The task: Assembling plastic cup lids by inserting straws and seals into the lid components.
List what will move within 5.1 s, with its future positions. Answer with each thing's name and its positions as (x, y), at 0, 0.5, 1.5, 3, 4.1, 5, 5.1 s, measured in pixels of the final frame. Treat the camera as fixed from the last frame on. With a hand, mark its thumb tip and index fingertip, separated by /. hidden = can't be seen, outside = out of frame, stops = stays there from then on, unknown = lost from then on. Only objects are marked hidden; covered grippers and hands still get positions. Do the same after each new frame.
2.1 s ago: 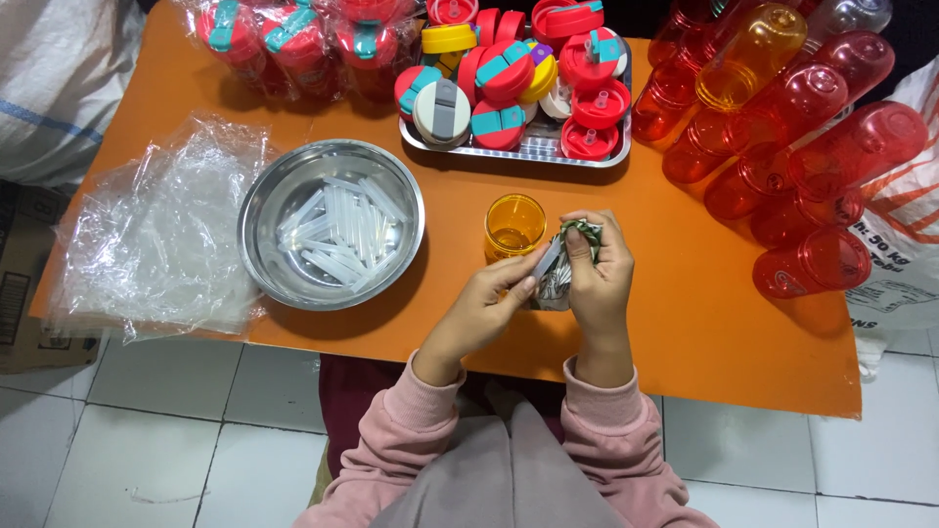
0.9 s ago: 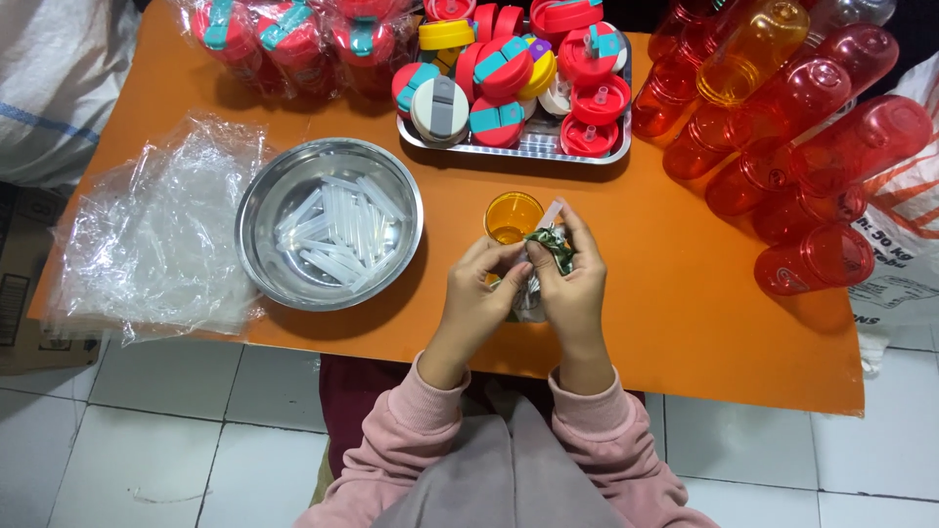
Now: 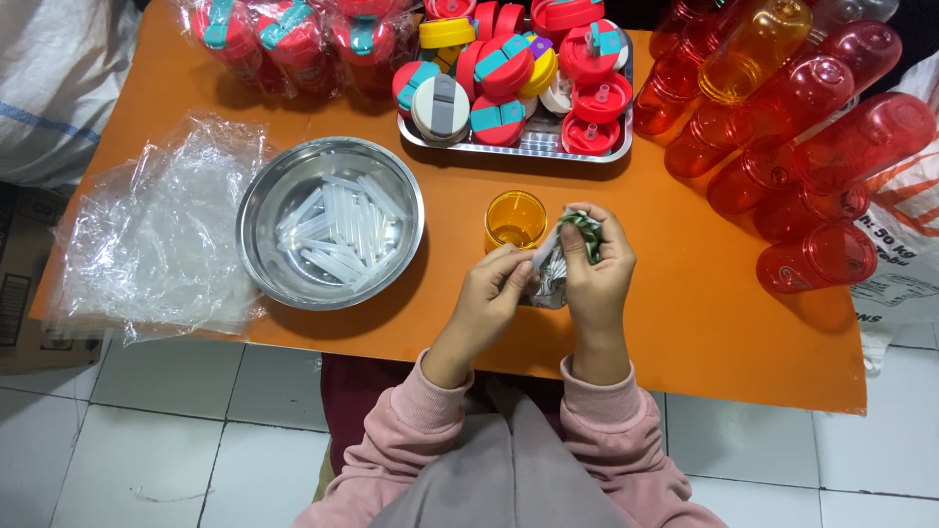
translucent plastic straw: (546, 248) (545, 258) (542, 218) (501, 238) (551, 231) (477, 212) (481, 210)
green and white patterned cloth: (563, 261) (564, 265) (541, 264) (535, 282) (556, 266) (536, 287) (540, 285)
left hand: (529, 262)/(546, 257) (535, 269)/(551, 263) (523, 261)/(531, 249) (508, 242)/(518, 225) (541, 276)/(544, 256) (487, 239)/(474, 217) (492, 236)/(479, 215)
right hand: (564, 221)/(570, 205) (568, 227)/(569, 212) (529, 249)/(559, 194) (537, 245)/(541, 233) (534, 243)/(547, 239) (548, 253)/(547, 209) (552, 252)/(552, 210)

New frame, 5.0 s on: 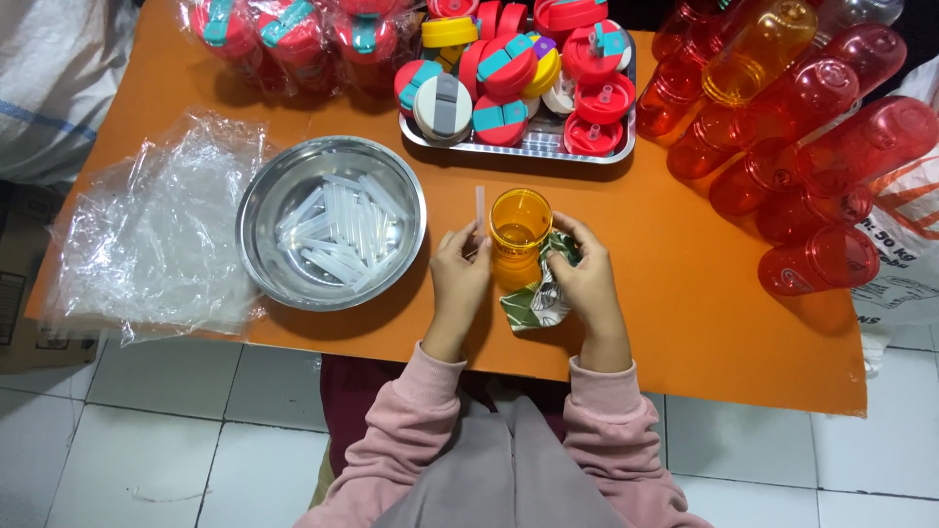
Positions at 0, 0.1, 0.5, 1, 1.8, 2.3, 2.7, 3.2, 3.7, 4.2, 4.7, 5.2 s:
translucent plastic straw: (480, 214) (484, 212) (479, 231) (481, 251) hidden hidden hidden hidden hidden (483, 254) hidden hidden
green and white patterned cloth: (540, 290) (544, 289) (551, 280) (555, 301) (550, 290) (550, 290) (550, 290) (550, 290) (550, 290) (550, 290) (550, 290) (595, 287)
red lid with teal latch: (506, 63) (506, 63) (506, 63) (506, 63) (506, 63) (499, 64) (504, 85) (492, 102) (506, 102) (497, 151) (473, 212) (479, 225)
left hand: (489, 241)/(476, 219) (494, 239)/(481, 217) (488, 254)/(475, 240) (499, 276)/(481, 262) (504, 137)/(498, 110) (509, 132)/(481, 86) (504, 128)/(476, 93) (497, 122)/(450, 96) (501, 100)/(498, 95) (467, 138)/(476, 109) (424, 199)/(466, 190) (429, 210)/(476, 204)
right hand: (551, 256)/(551, 212) (555, 255)/(555, 213) (568, 248)/(591, 227) (555, 260)/(572, 231) (533, 125)/(535, 109) (504, 105)/(518, 40) (509, 102)/(525, 56) (503, 110)/(518, 86) (516, 111)/(521, 89) (512, 188)/(502, 162) (547, 280)/(580, 223) (588, 274)/(602, 267)

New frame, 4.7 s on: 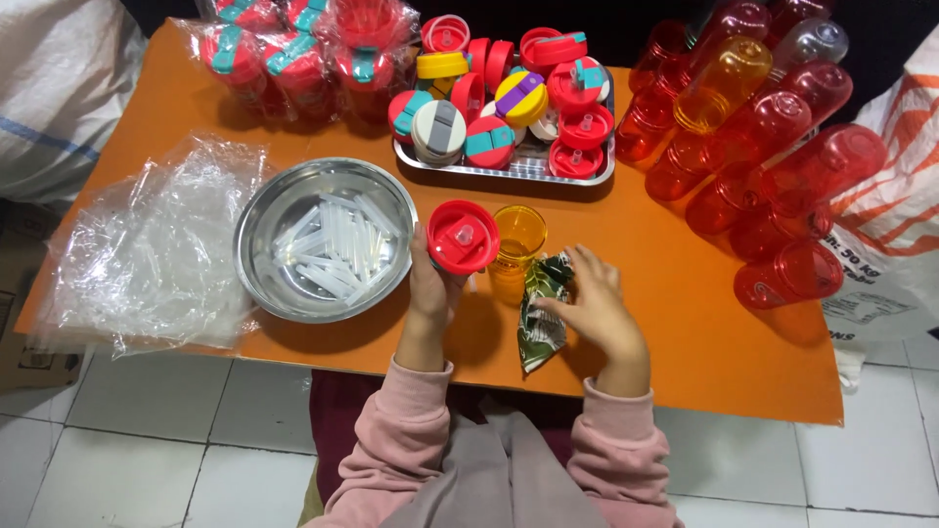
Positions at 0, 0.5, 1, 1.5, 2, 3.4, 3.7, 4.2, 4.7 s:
green and white patterned cloth: (543, 311) (580, 310) (560, 304) (532, 292) (500, 312) (506, 313) (526, 295) (503, 303) (501, 293)
red lid with teal latch: (462, 238) (469, 250) (492, 267) (499, 283) (480, 271) (482, 273) (480, 276) (485, 280) (488, 278)
left hand: (416, 225)/(455, 217) (420, 235)/(465, 230) (443, 247)/(496, 243) (466, 256)/(503, 247) (435, 238)/(472, 238) (448, 249)/(478, 216) (445, 246)/(481, 225) (452, 251)/(490, 235) (455, 247)/(489, 233)
right hand: (535, 303)/(566, 249) (574, 297)/(586, 290) (553, 286)/(558, 284) (529, 278)/(517, 281) (503, 305)/(485, 301) (491, 305)/(495, 301) (521, 296)/(513, 282) (518, 308)/(494, 304) (527, 292)/(496, 294)

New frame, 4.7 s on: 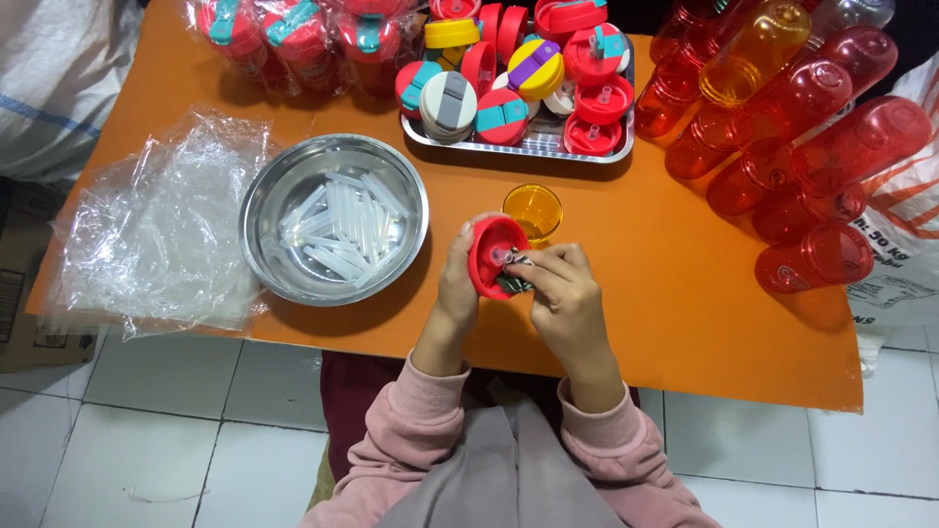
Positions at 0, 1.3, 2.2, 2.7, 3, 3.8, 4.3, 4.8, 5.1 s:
green and white patterned cloth: (514, 273) (523, 193) (511, 217) (509, 236) (523, 235) (508, 226) (523, 227) (525, 241) (530, 226)
red lid with teal latch: (499, 257) (497, 184) (485, 189) (487, 197) (491, 207) (492, 213) (487, 203) (495, 213) (495, 214)
left hand: (465, 224)/(500, 210) (458, 153)/(498, 133) (435, 158)/(506, 162) (441, 181)/(492, 168) (447, 198)/(491, 179) (438, 193)/(496, 183) (453, 203)/(476, 168) (456, 191)/(473, 174) (460, 202)/(478, 170)
right hand: (540, 271)/(509, 273) (550, 205)/(519, 198) (514, 220)/(500, 222) (508, 251)/(497, 227) (499, 243)/(512, 225) (518, 230)/(506, 229) (501, 242)/(512, 210) (528, 237)/(511, 230) (538, 226)/(523, 213)

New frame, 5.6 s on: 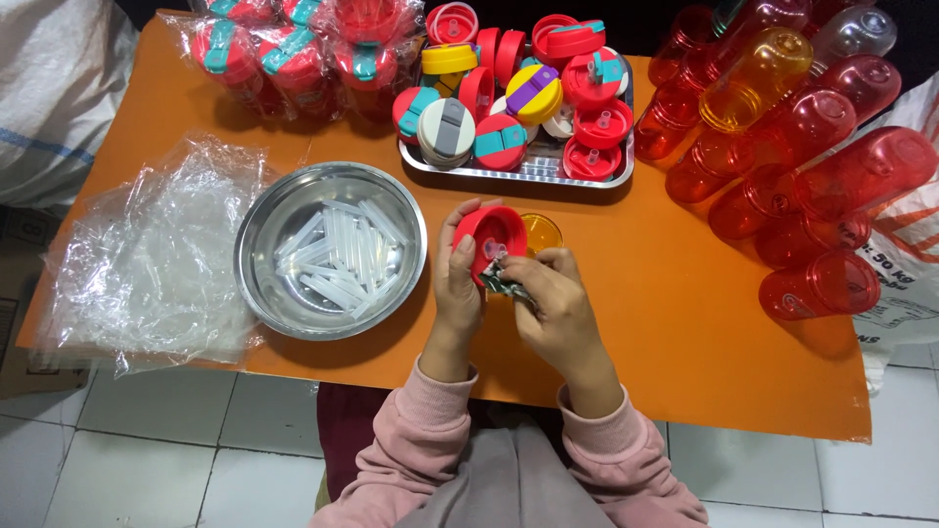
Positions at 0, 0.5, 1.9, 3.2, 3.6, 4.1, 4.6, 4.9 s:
green and white patterned cloth: (505, 282) (498, 283) (523, 279) (511, 278) (524, 252) (522, 255) (520, 263) (516, 270)
red lid with teal latch: (490, 245) (488, 243) (494, 245) (504, 250) (491, 255) (505, 270) (494, 270) (503, 281)
left hand: (465, 240)/(471, 203) (461, 236)/(471, 203) (458, 240)/(470, 211) (466, 251)/(488, 218) (449, 238)/(473, 213) (469, 239)/(504, 223) (453, 239)/(494, 224) (471, 248)/(512, 235)
right hand: (518, 284)/(502, 277) (504, 292)/(490, 274) (547, 283)/(525, 271) (502, 276)/(500, 269) (527, 254)/(530, 239) (522, 252)/(522, 247) (539, 267)/(518, 251) (537, 273)/(499, 259)

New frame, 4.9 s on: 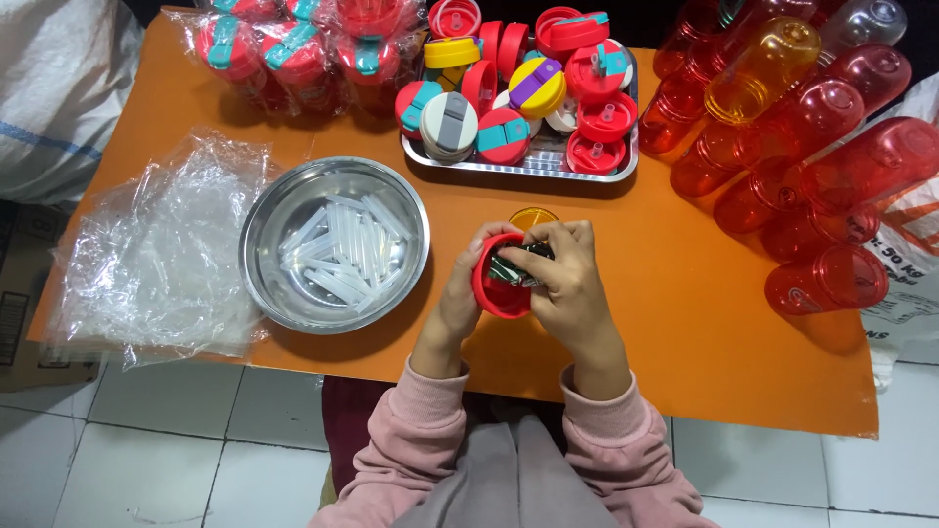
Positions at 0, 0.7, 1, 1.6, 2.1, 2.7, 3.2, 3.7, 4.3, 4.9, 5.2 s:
green and white patterned cloth: (518, 264) (555, 268) (555, 257) (526, 252) (524, 247) (514, 270) (514, 272) (540, 268) (531, 260) (535, 266) (527, 263)
red lid with teal latch: (505, 276) (498, 242) (507, 256) (487, 244) (492, 245) (489, 251) (489, 249) (505, 260) (497, 262) (498, 268) (493, 262)
left hand: (473, 242)/(514, 229) (457, 261)/(479, 200) (521, 297)/(498, 212) (487, 269)/(477, 202) (492, 269)/(478, 203) (487, 290)/(479, 206) (483, 279)/(485, 204) (496, 308)/(508, 210) (514, 311)/(489, 200) (532, 311)/(486, 203) (520, 301)/(483, 198)
right hand: (539, 267)/(501, 253) (541, 268)/(558, 255) (546, 254)/(552, 238) (531, 250)/(518, 231) (527, 261)/(520, 228) (527, 282)/(515, 252) (529, 277)/(510, 253) (559, 264)/(545, 236) (530, 278)/(520, 254) (523, 277)/(517, 254) (511, 276)/(515, 250)

